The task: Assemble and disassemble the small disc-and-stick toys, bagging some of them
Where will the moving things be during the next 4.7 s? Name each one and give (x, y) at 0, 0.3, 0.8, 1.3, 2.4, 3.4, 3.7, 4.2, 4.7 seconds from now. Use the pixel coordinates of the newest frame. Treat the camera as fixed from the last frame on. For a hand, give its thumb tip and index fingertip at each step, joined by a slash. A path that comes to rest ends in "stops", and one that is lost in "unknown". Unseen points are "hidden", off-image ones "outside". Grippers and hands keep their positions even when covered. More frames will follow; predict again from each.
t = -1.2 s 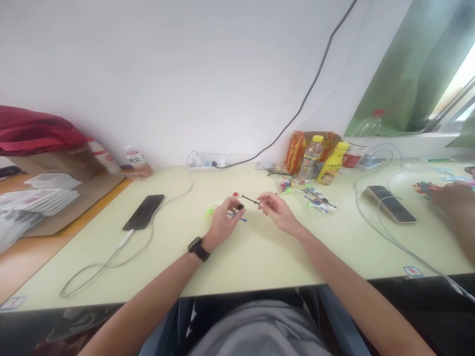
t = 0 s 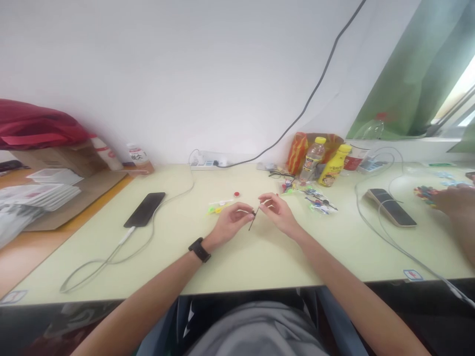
black disc-and-stick toy: (254, 216) (251, 210) (248, 205) (235, 195) (228, 194) (226, 193) (226, 193) (226, 193) (237, 203)
red toy disc: (237, 195) (237, 195) (237, 195) (237, 195) (237, 195) (237, 195) (237, 194) (239, 195) (256, 214)
red toy stick: (277, 202) (275, 202) (273, 202) (279, 198) (270, 195) (241, 191) (244, 195) (246, 197) (264, 210)
left hand: (253, 217)/(253, 212) (250, 213)/(250, 208) (246, 206)/(246, 202) (232, 195)/(233, 195) (227, 194)/(227, 194) (224, 193)/(223, 193) (224, 193)/(224, 193) (224, 193)/(224, 194) (242, 208)/(239, 202)
right hand: (261, 206)/(259, 202) (264, 204)/(258, 203) (267, 204)/(267, 206) (282, 205)/(276, 204) (271, 205)/(264, 197) (249, 196)/(246, 198) (250, 197)/(249, 200) (252, 200)/(251, 202) (273, 208)/(272, 214)

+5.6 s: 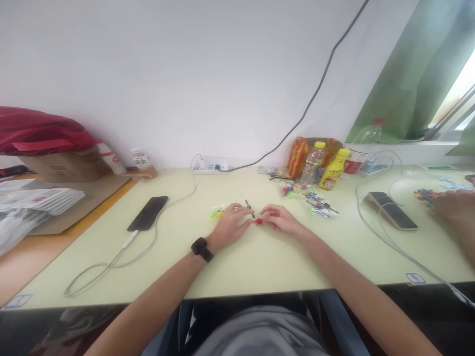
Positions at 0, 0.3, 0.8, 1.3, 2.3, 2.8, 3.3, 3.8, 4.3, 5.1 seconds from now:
red toy disc: (259, 222) (259, 221) (260, 221) (259, 221) (259, 225) (261, 211) (255, 219) (249, 216) (248, 213) (245, 212)
red toy stick: (258, 220) (257, 220) (254, 219) (257, 220) (256, 223) (257, 209) (254, 220) (249, 217) (249, 216) (246, 213)
left hand: (252, 221)/(258, 214) (251, 223)/(260, 222) (251, 222)/(260, 220) (251, 224)/(261, 220) (253, 222)/(256, 212) (242, 208)/(250, 207) (253, 216)/(256, 213) (250, 214)/(250, 211) (249, 213)/(249, 212) (247, 211)/(245, 210)
right hand: (264, 220)/(261, 215) (266, 220)/(264, 216) (265, 220)/(261, 214) (266, 223)/(262, 214) (260, 223)/(258, 218) (268, 211)/(264, 207) (262, 217)/(259, 214) (260, 216)/(256, 204) (262, 215)/(275, 231) (261, 216)/(264, 226)

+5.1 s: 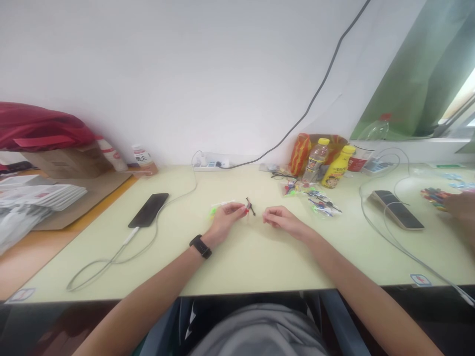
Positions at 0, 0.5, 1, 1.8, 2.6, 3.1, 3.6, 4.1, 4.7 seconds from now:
black disc-and-stick toy: (251, 206) (251, 206) (251, 206) (251, 206) (251, 206) (254, 206) (259, 203) (263, 206) (263, 211)
red toy disc: (246, 211) (249, 212) (247, 211) (249, 211) (216, 200) (246, 208) (253, 210) (261, 213) hidden
red toy stick: (246, 212) (249, 213) (248, 212) (251, 214) (221, 197) (247, 203) hidden hidden hidden
blue disc-and-stick toy: hidden hidden hidden hidden (230, 209) (251, 212) (257, 208) (260, 215) (266, 223)
green disc-and-stick toy: (215, 211) (215, 211) (215, 211) (215, 211) (215, 211) hidden hidden hidden (247, 213)
yellow disc-and-stick toy: (221, 212) (221, 212) (221, 212) (221, 212) (221, 212) (243, 214) (252, 207) (255, 212) (252, 227)
white disc-and-stick toy: (224, 205) (224, 205) (224, 205) (224, 205) (224, 205) hidden hidden hidden (255, 211)
left hand: (248, 209)/(246, 208) (248, 209)/(249, 209) (244, 207)/(247, 208) (247, 209)/(249, 211) (217, 196)/(217, 199) (247, 207)/(247, 205) (259, 210)/(262, 201) (260, 217)/(266, 210) (260, 214)/(262, 206)
right hand: (262, 214)/(265, 225) (262, 212)/(266, 222) (263, 211)/(267, 221) (263, 211)/(267, 220) (264, 212)/(265, 214) (257, 220)/(252, 211) (262, 220)/(256, 214) (272, 211)/(269, 213) (270, 206)/(268, 207)

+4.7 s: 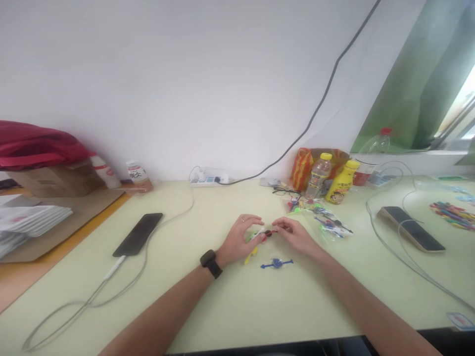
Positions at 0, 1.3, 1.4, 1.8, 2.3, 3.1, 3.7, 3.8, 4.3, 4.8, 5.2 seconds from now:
green disc-and-stick toy: (251, 237) (248, 252) stops
white disc-and-stick toy: (260, 233) (258, 249) stops
clear plastic bag: hidden hidden hidden hidden (282, 190) (263, 217) (259, 220) (259, 221) (254, 213) (252, 209) (249, 194)
left hand: (265, 237)/(267, 227) (252, 217)/(254, 225) (253, 219)/(254, 226) (248, 218)/(251, 224) (247, 215)/(249, 222) (256, 203)/(255, 206) (258, 198)/(257, 199) (259, 198)/(256, 203) (249, 193)/(248, 197) (249, 188)/(247, 194) (234, 182)/(234, 187)
right hand: (275, 227)/(273, 227) (275, 213)/(272, 205) (277, 205)/(274, 198) (278, 185)/(277, 191) (282, 182)/(280, 181) (274, 206)/(265, 201) (264, 202)/(253, 192) (260, 204)/(250, 193) (257, 191)/(263, 196) (253, 193)/(256, 191) (264, 196)/(260, 189)

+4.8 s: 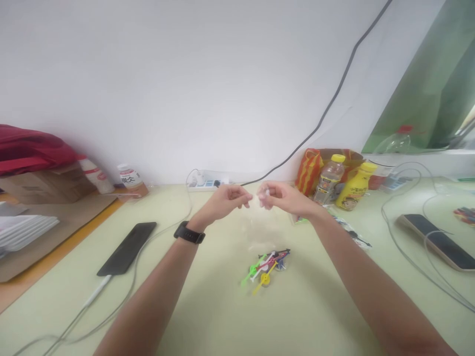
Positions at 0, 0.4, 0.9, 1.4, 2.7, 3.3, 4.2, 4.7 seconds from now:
clear plastic bag: (258, 222) (254, 203) (254, 198) (251, 192) (254, 196) (246, 217) (244, 212) (236, 216)
left hand: (253, 197)/(251, 203) (237, 190)/(236, 194) (237, 183)/(239, 195) (231, 179)/(233, 190) (237, 182)/(246, 183) (255, 211)/(265, 211) (244, 214)/(259, 214) (241, 211)/(253, 201)
right hand: (259, 204)/(261, 200) (271, 206)/(265, 196) (273, 194)/(269, 188) (270, 185)/(272, 178) (269, 195)/(244, 188) (265, 241)/(241, 224) (269, 196)/(270, 200) (269, 268)/(267, 261)

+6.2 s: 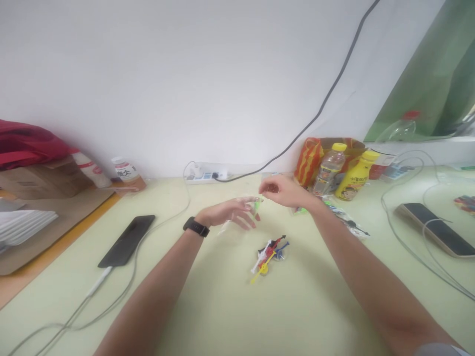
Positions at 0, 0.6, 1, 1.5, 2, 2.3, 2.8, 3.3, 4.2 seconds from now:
red toy disc: (269, 252) (269, 252) (269, 252) (268, 246) (268, 239) (272, 198) (271, 185) (265, 192) (263, 191)
red toy stick: (271, 248) (271, 248) (271, 248) (271, 248) (272, 247) (270, 205) (267, 191) (262, 196) (261, 196)
green disc-and-stick toy: (257, 206) (246, 234) (253, 220) (251, 221) (248, 225) stops
white disc-and-stick toy: (260, 257) (260, 257) (260, 257) (257, 269) (262, 223) (277, 189) (275, 181) (270, 185) (268, 184)
left hand: (253, 209)/(264, 201) (252, 211)/(261, 207) (249, 217)/(257, 207) (242, 204)/(254, 206) (240, 204)/(252, 206) (239, 202)/(254, 205) (238, 201)/(254, 204) (240, 203)/(256, 203) (242, 204)/(257, 200)
right hand: (265, 195)/(261, 197) (258, 198)/(260, 204) (265, 188)/(262, 188) (266, 271)/(263, 267) (267, 228)/(268, 226) (281, 189)/(280, 189) (283, 180)/(282, 180) (276, 186)/(276, 187) (272, 188)/(272, 187)

